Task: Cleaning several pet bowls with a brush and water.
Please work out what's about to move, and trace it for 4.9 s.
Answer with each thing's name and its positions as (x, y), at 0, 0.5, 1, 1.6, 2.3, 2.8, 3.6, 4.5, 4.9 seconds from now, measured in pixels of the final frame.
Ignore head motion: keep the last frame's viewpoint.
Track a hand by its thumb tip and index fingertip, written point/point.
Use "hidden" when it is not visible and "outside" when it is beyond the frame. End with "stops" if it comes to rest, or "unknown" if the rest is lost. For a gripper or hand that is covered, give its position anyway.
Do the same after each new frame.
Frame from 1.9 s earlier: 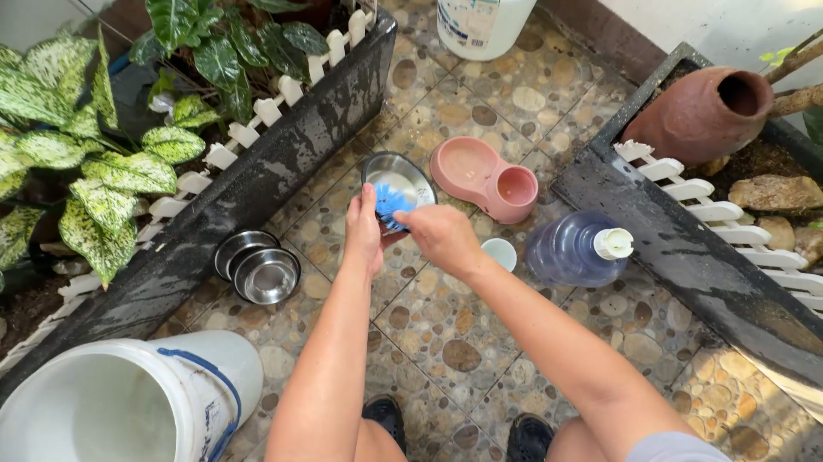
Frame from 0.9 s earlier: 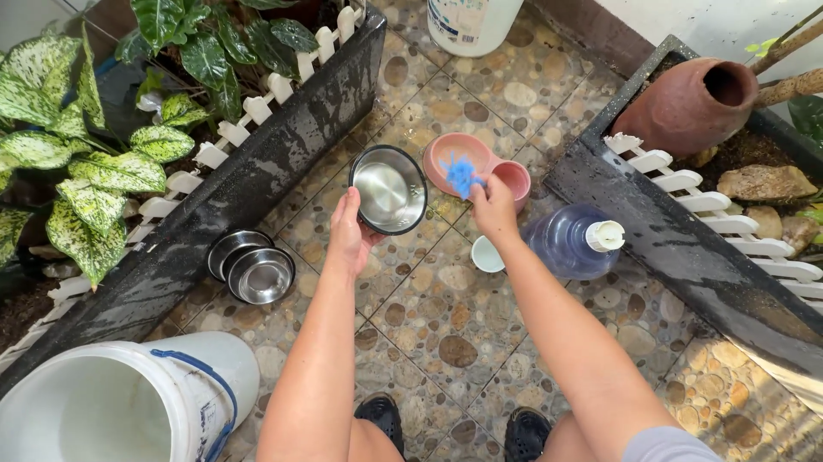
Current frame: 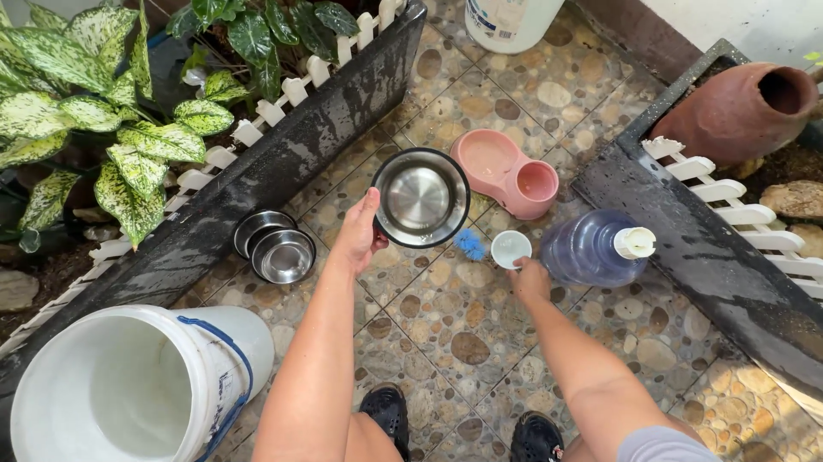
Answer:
stainless steel pet bowl with black rim: (419, 198) (417, 189) (442, 183) (437, 163) (456, 210) (456, 186) (448, 190) (300, 281) (290, 276)
small white mug: (511, 250) (476, 195) (416, 155) (376, 134) (410, 129) (404, 122) (367, 157) outside (109, 415)
left hand: (372, 188)/(392, 199) (394, 199)/(402, 205) (426, 198)/(435, 201) (443, 196)/(443, 170) (454, 219)/(459, 215) (442, 189)/(452, 179) (448, 194)/(434, 194) (319, 300)/(316, 292) (307, 288)/(305, 282)
right hand: (507, 273)/(516, 262) (498, 234)/(512, 223) (481, 223)/(495, 203) (470, 216)/(483, 193) (485, 207)/(497, 184) (492, 195)/(504, 174) (486, 193)/(493, 178) (411, 316)/(422, 295) (411, 309)/(422, 289)

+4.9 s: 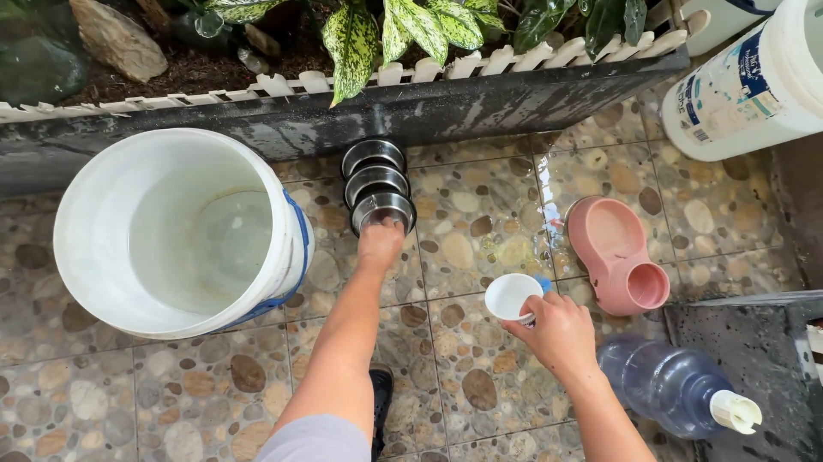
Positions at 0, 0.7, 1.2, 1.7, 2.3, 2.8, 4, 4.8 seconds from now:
stainless steel pet bowl with black rim: (383, 214) (394, 223) (382, 266) (365, 305) (420, 278) (577, 268) (524, 281) (525, 282)
blue scrub brush: (543, 284) (543, 284) (543, 284) (543, 284) (543, 284) (543, 284) (543, 284) (579, 290)
small white mug: (513, 299) (487, 296) (231, 217) (209, 241) (297, 247) (733, 311) (647, 310) (657, 334)
left hand: (391, 235)/(392, 228) (378, 232)/(364, 231) (354, 270)/(351, 264) (329, 282)/(340, 293) (384, 262)/(388, 261) (559, 245)/(547, 243) (517, 254)/(516, 254) (504, 247)/(503, 259)
right hand: (506, 326)/(529, 317) (486, 316)/(505, 308) (311, 231)/(324, 208) (255, 233)/(259, 233) (370, 253)/(390, 226) (658, 329)/(686, 319) (605, 322)/(616, 326) (576, 292)/(593, 286)

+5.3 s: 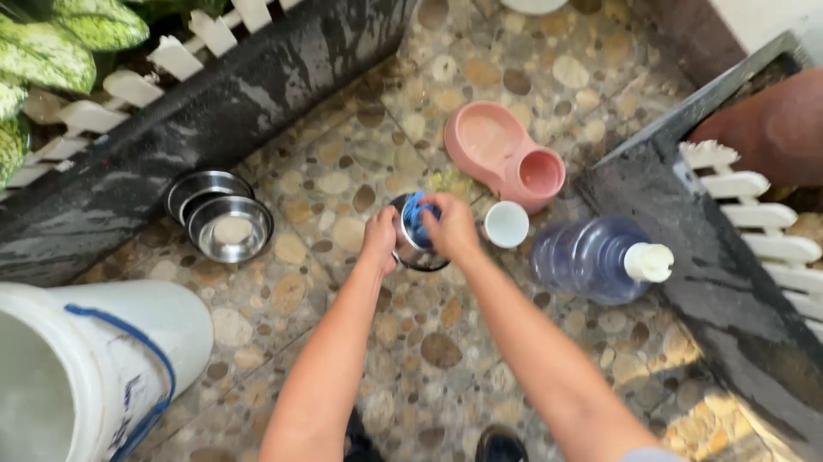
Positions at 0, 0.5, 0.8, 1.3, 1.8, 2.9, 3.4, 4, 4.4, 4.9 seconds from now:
stainless steel pet bowl with black rim: (419, 232) (430, 221) (426, 231) (413, 220) (413, 231) (403, 211) (396, 206) (378, 205) (384, 197) (408, 191)
blue scrub brush: (418, 214) (443, 179) (453, 191) (453, 216) (452, 197) (452, 243) (397, 250) stops
small white mug: (505, 225) (505, 225) (505, 225) (505, 225) (505, 225) (505, 225) (504, 234) (469, 215) (395, 226) (390, 242)
left hand: (391, 207)/(397, 217) (400, 194)/(405, 205) (408, 204)/(415, 215) (392, 199)/(395, 214) (388, 202)/(393, 218) (362, 177)/(368, 192) (350, 180)/(364, 187) (348, 186)/(357, 182) (361, 176)/(370, 174) (406, 175)/(405, 187)
right hand: (422, 212)/(423, 201) (446, 190)/(451, 177) (458, 201)/(457, 188) (460, 224)/(452, 213) (465, 208)/(455, 196) (450, 256)/(447, 240) (502, 256)/(508, 246) (485, 237)/(482, 229) (410, 241)/(419, 227) (421, 222)/(427, 216)

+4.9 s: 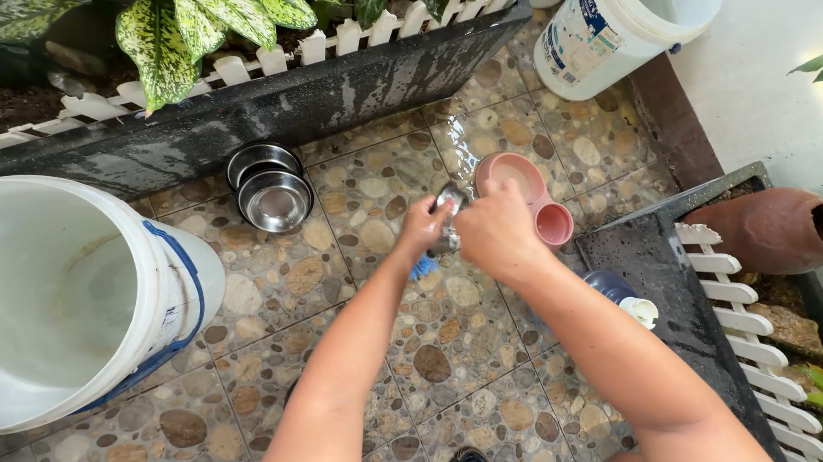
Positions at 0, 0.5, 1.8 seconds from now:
stainless steel pet bowl with black rim: (449, 216) (429, 186) (284, 244)
small white mug: (462, 243) (448, 256) (389, 289)
left hand: (453, 201)/(445, 212) (422, 178)/(423, 188) (270, 244)/(233, 228)
right hand: (474, 239)/(479, 235) (438, 268)/(449, 212) (398, 297)/(407, 267)

